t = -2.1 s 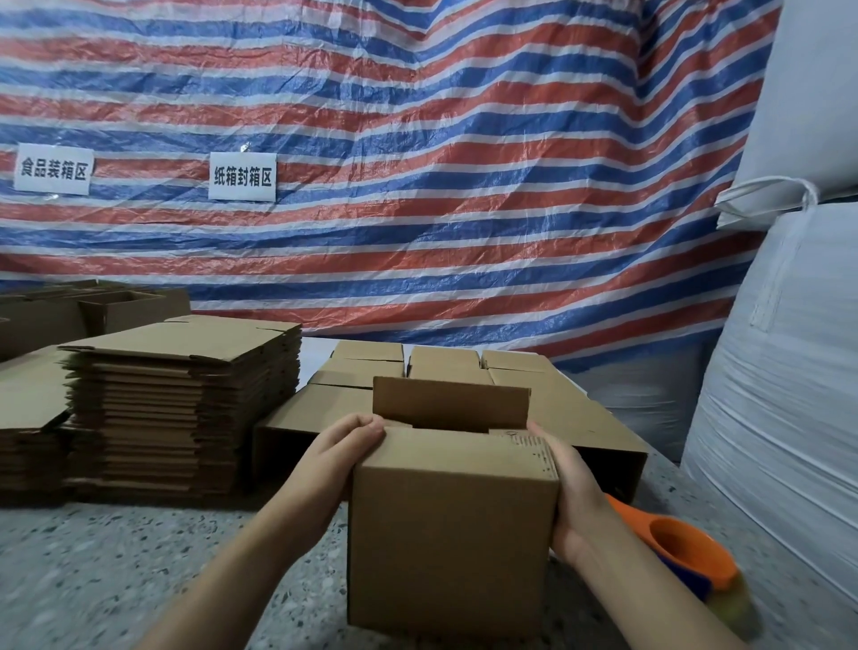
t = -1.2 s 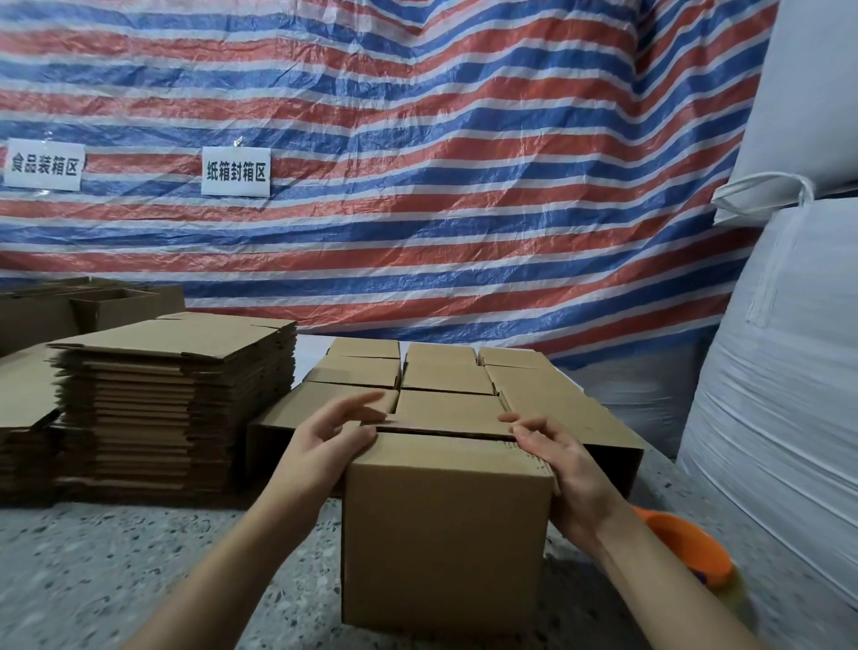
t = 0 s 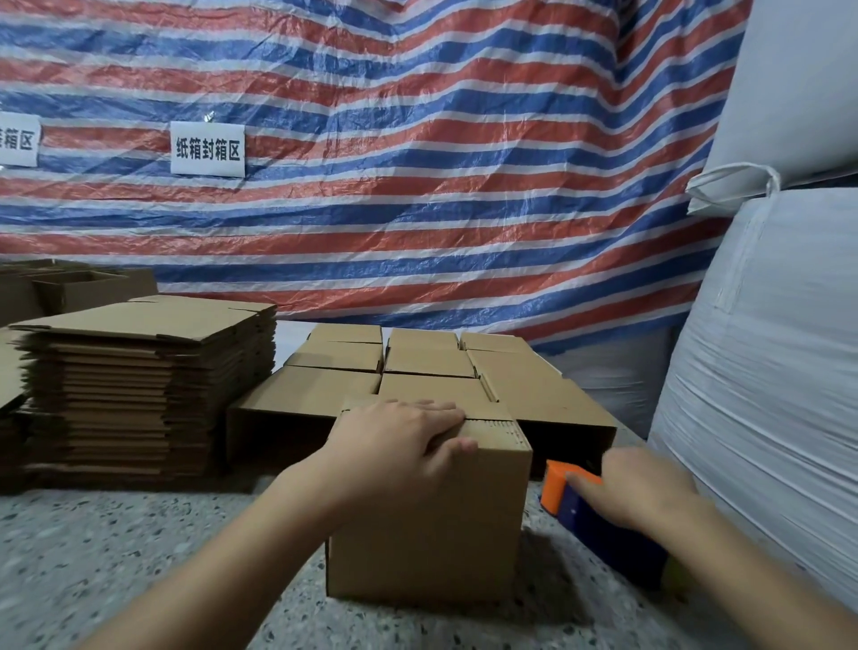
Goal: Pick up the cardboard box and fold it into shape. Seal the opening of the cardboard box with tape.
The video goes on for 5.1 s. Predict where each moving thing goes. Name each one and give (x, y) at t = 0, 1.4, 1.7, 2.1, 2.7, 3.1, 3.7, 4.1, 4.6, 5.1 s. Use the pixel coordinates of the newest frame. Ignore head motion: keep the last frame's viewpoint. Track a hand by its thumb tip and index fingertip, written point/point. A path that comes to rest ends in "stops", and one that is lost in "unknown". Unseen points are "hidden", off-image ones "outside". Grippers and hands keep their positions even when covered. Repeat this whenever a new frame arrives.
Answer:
brown cardboard box: (429, 503) (423, 492) (427, 485) stops
orange and blue tape dispenser: (613, 525) (470, 345) (465, 348) (457, 346) (462, 344) (458, 346) (531, 361) (487, 358) (460, 364) (442, 367)
left hand: (475, 436)/(469, 410) (428, 377)/(443, 398) (397, 344)/(429, 376) (365, 260)/(394, 310) (381, 305)/(396, 323) (390, 328)/(397, 333) (366, 347)/(370, 352) (347, 323)/(348, 340) (317, 372)/(317, 396) (313, 417)/(305, 431)
right hand: (562, 463)/(604, 485) (476, 279)/(473, 334) (463, 292)/(476, 345) (452, 296)/(459, 337) (447, 293)/(458, 337) (442, 293)/(455, 338) (470, 299)/(496, 347) (458, 315)/(484, 350) (422, 328)/(463, 352) (398, 347)/(446, 357)

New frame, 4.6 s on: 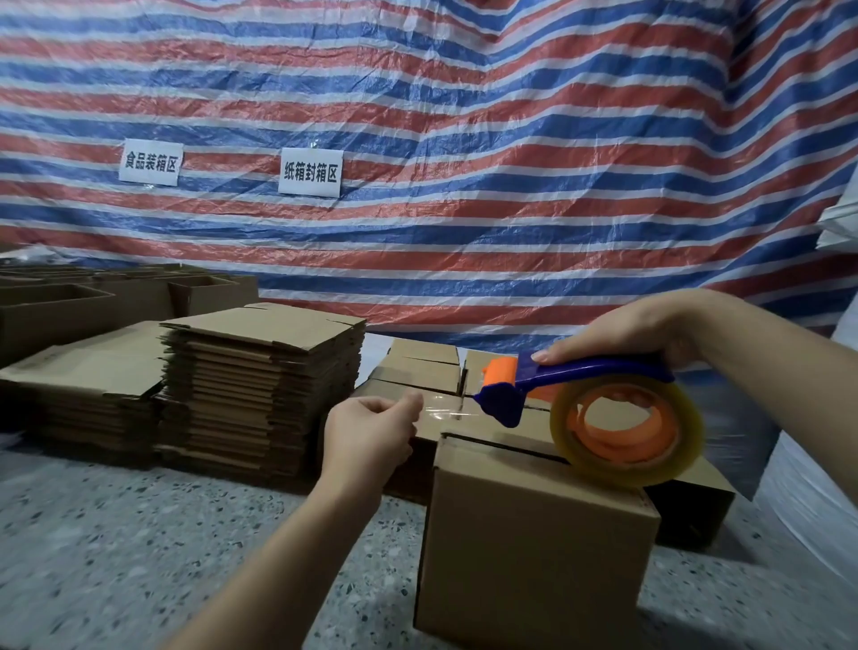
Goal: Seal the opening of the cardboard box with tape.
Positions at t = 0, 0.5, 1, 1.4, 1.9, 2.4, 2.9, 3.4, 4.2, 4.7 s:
brown cardboard box: (536, 533) (536, 533) (536, 533) (536, 533) (535, 540) (539, 539) (544, 549) (547, 549) (528, 543) (532, 540)
orange and blue tape dispenser: (603, 413) (571, 414) (571, 418) (575, 418) (585, 419) (697, 435) (719, 454) (797, 454) (841, 485) outside
left hand: (418, 394)/(417, 419) (409, 438)/(403, 452) (437, 449)/(433, 479) (412, 450)/(423, 462) (479, 446)/(465, 400) (482, 446)/(467, 411) (571, 488)/(528, 410) (572, 502)/(525, 456) (661, 539)/(596, 452) (664, 540)/(608, 453)
right hand: (536, 363)/(568, 390) (505, 379)/(550, 392) (506, 379)/(542, 391) (506, 379)/(542, 393) (508, 381)/(541, 391) (609, 405)/(647, 419) (608, 418)/(641, 432) (678, 411)/(708, 431) (688, 440)/(723, 464) (714, 437)/(740, 465)

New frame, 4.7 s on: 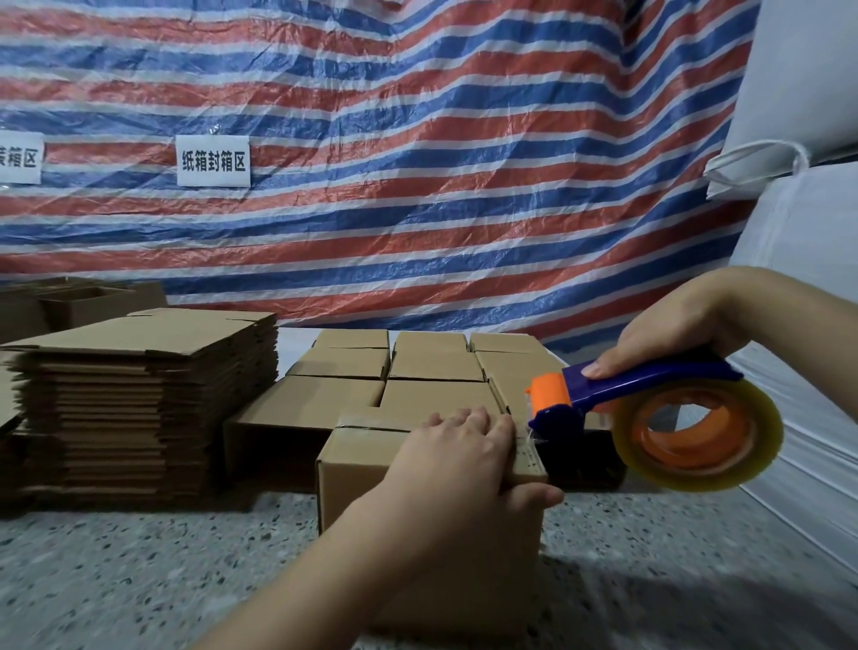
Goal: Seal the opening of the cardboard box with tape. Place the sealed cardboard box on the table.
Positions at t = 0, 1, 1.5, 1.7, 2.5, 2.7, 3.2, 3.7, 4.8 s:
brown cardboard box: (434, 516) (431, 516) (431, 516) (431, 514) (433, 515) (433, 514) (435, 513) (421, 504) (371, 309)
orange and blue tape dispenser: (668, 422) (663, 496) (615, 520) (647, 542) stops
left hand: (552, 492)/(507, 415) (557, 491)/(529, 425) (563, 494)/(531, 425) (558, 491)/(531, 425) (558, 486)/(516, 410) (541, 462)/(509, 401) (368, 406)/(338, 362) (337, 438)/(344, 478) (312, 270)/(308, 275)
right hand: (589, 385)/(625, 407) (586, 487)/(629, 467) (558, 497)/(609, 523) (576, 393)/(571, 468) (542, 421)/(522, 439) (529, 424)/(502, 434) (554, 454)/(529, 425) (489, 425)/(487, 468) (419, 282)/(425, 301)

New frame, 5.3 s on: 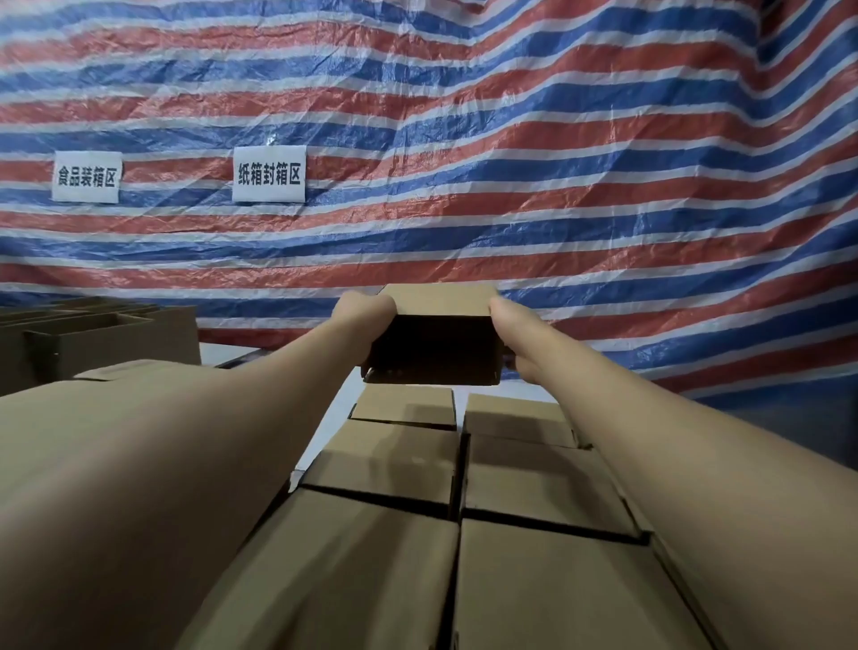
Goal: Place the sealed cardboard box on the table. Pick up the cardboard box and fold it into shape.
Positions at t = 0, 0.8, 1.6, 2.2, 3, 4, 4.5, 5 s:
brown cardboard box: (434, 331) (411, 375) (406, 383) stops
brown cardboard box: (87, 409) (87, 409) (87, 409) (87, 409) (87, 409) (452, 328) (536, 549) outside
left hand: (385, 302)/(385, 313) (370, 347)/(365, 357) (315, 294)/(325, 306) (132, 350)/(97, 407) (101, 553)/(96, 514) unknown
right hand: (492, 303)/(477, 323) (451, 363)/(443, 373) (472, 294)/(487, 307) (550, 295)/(531, 349) (480, 350)/(488, 372) unknown

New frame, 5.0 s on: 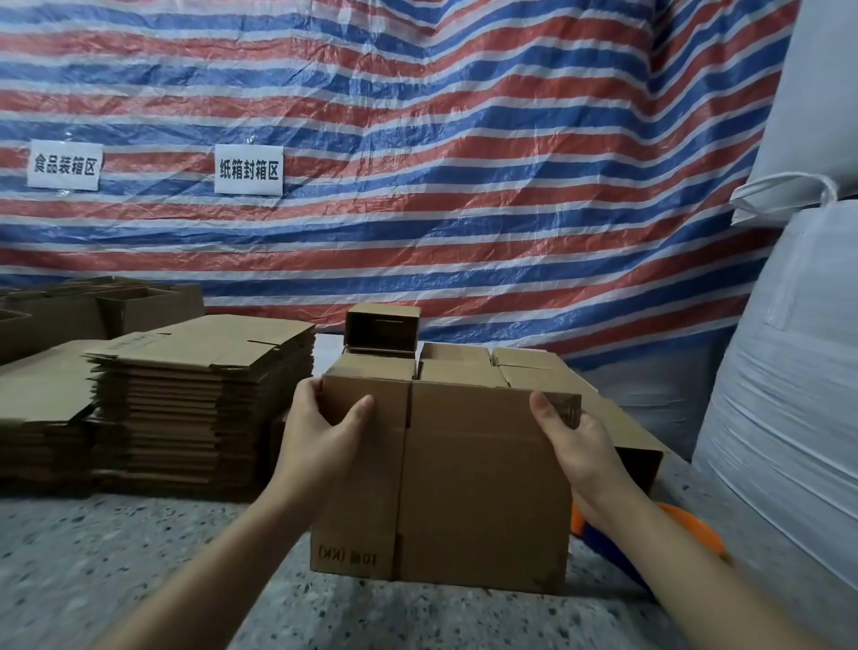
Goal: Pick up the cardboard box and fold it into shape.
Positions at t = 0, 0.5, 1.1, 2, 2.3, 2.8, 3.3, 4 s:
brown cardboard box: (442, 482) (452, 487) (464, 487) (473, 492) (468, 498) stops
left hand: (370, 392)/(340, 374) (365, 388)/(342, 382) (380, 365)/(396, 381) (394, 391)/(423, 418) (404, 411)/(421, 435) (405, 420)/(389, 393) (404, 417)/(417, 421) (386, 413)/(423, 416)
right hand: (532, 395)/(516, 419) (558, 376)/(515, 408) (559, 379)/(528, 421) (568, 401)/(528, 433) (566, 408)/(519, 439) (563, 416)/(526, 439) (559, 415)/(518, 440) (548, 420)/(524, 458)

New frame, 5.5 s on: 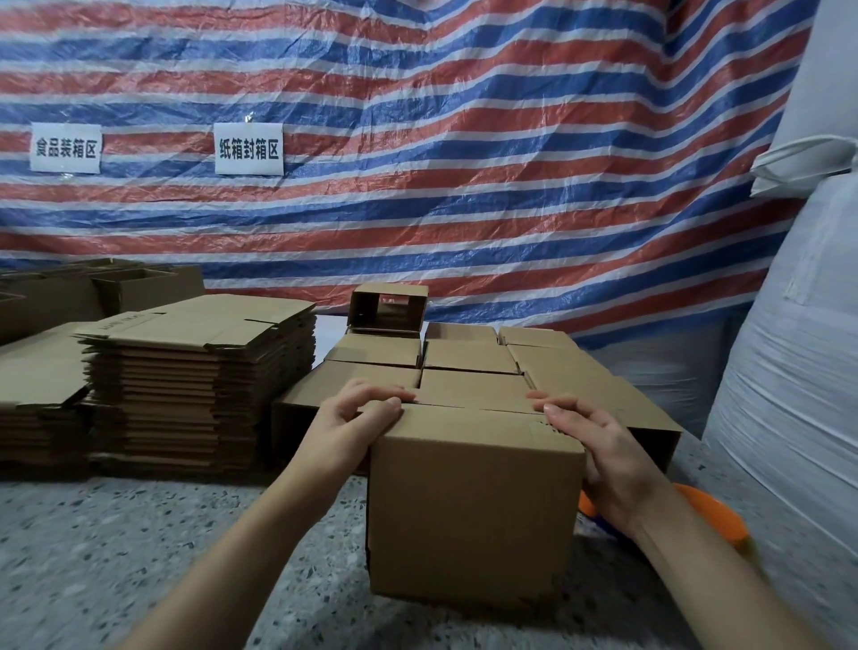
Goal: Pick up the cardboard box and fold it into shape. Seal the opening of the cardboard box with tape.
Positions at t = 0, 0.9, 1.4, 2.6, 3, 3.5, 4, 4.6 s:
orange and blue tape dispenser: (697, 520) (697, 520) (645, 521) (532, 345) (524, 348) (524, 343) (561, 352) (527, 360)
left hand: (401, 397)/(419, 392) (527, 448)/(515, 395) (524, 446)/(516, 396) (461, 373)/(483, 379) (391, 282)/(433, 339) (420, 328)/(436, 341) (381, 341)/(389, 354) (360, 364)/(357, 398)
right hand: (546, 412)/(528, 410) (542, 405)/(525, 405) (606, 505)/(658, 523) (503, 274)/(515, 334) (489, 284)/(503, 335) (482, 288)/(501, 337) (505, 299)/(533, 341) (456, 324)/(501, 344)

